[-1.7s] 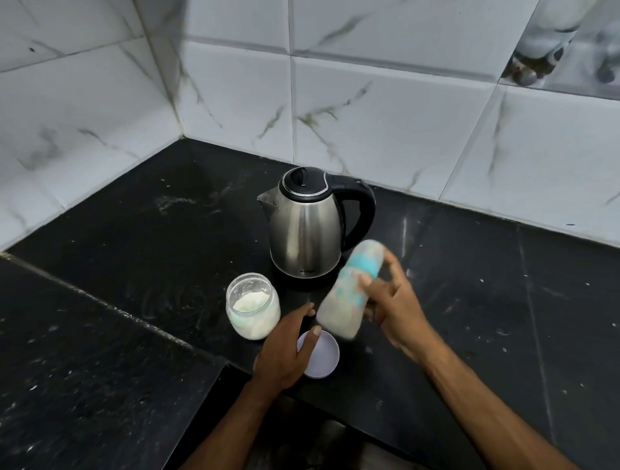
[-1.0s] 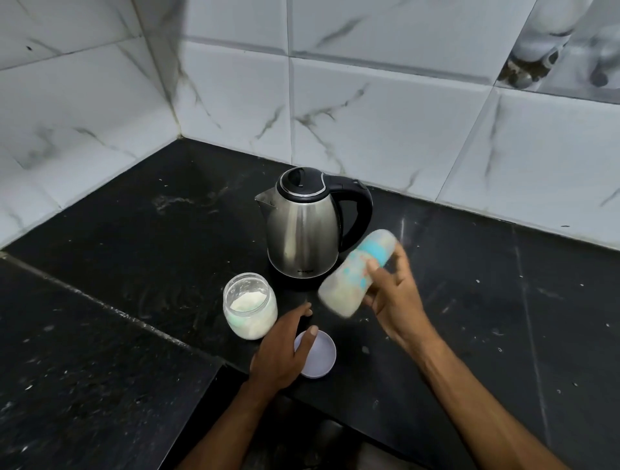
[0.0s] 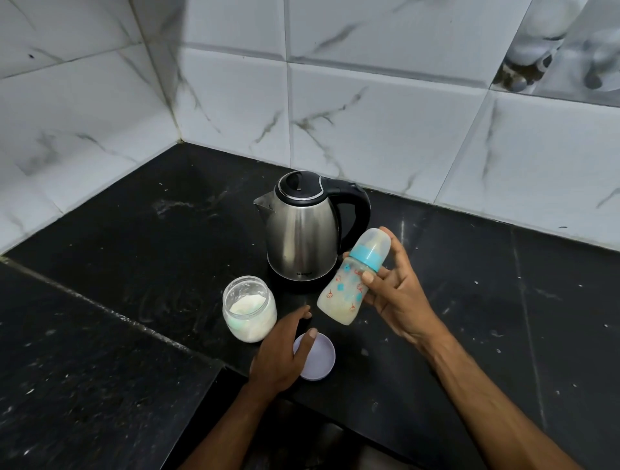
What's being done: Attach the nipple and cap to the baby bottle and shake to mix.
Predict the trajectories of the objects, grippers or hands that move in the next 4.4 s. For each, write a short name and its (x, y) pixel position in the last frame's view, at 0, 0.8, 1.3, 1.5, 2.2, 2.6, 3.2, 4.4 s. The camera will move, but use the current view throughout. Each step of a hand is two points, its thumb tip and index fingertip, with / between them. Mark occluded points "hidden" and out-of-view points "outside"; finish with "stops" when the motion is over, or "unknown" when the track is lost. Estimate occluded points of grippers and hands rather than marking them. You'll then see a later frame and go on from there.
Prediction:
baby bottle with teal collar: (354, 276) (394, 247) (347, 294) (385, 255) (374, 258) (364, 266) (363, 270) (354, 260)
right hand: (358, 280)/(372, 232) (404, 242)/(405, 228) (351, 290)/(365, 249) (389, 250)/(405, 231) (381, 253)/(391, 232) (374, 256)/(381, 237) (370, 261)/(382, 241) (351, 274)/(372, 222)

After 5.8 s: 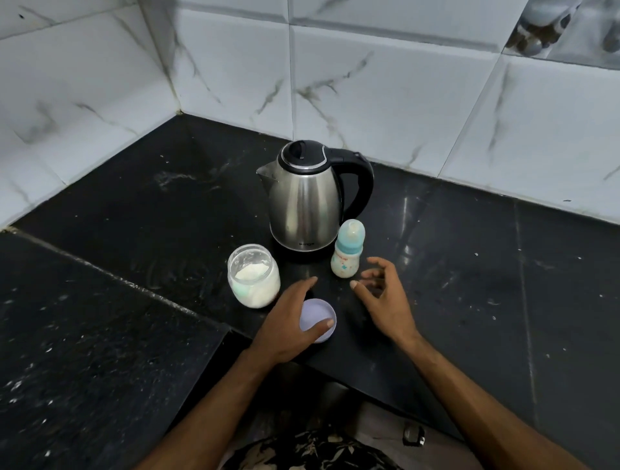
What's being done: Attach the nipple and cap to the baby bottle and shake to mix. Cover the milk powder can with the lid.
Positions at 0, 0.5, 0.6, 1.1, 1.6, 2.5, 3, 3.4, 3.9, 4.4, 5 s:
round lavender lid: (316, 320) (310, 305) (311, 300) (304, 280) (250, 263) (250, 264) (252, 263) (251, 265) (249, 264) (250, 266) (250, 271)
left hand: (333, 319)/(312, 277) (327, 309)/(308, 285) (316, 294)/(307, 284) (271, 302)/(282, 302) (262, 300)/(230, 263) (268, 294)/(238, 256) stops
right hand: (353, 285)/(366, 260) (336, 306)/(339, 287) (321, 315)/(329, 284) (292, 306)/(301, 254) (251, 286)/(229, 241) (243, 276)/(237, 241) (245, 268)/(242, 236) (244, 287)/(229, 243) (238, 284)/(226, 235) (246, 292)/(226, 241) (252, 285)/(225, 256)

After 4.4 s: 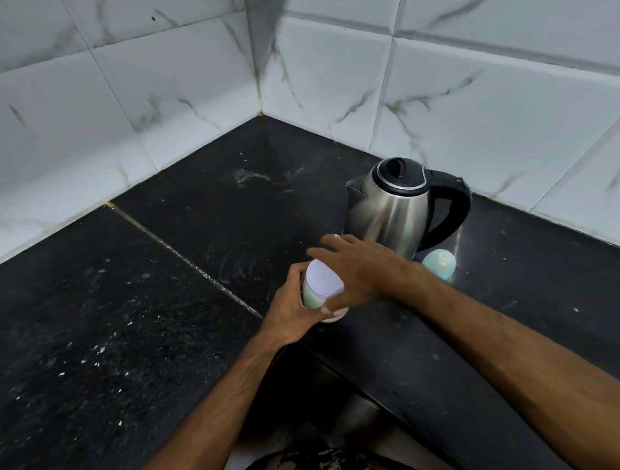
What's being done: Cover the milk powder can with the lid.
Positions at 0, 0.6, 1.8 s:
right hand: (322, 306)/(307, 250) (329, 299)/(304, 264) (317, 296)/(308, 253)

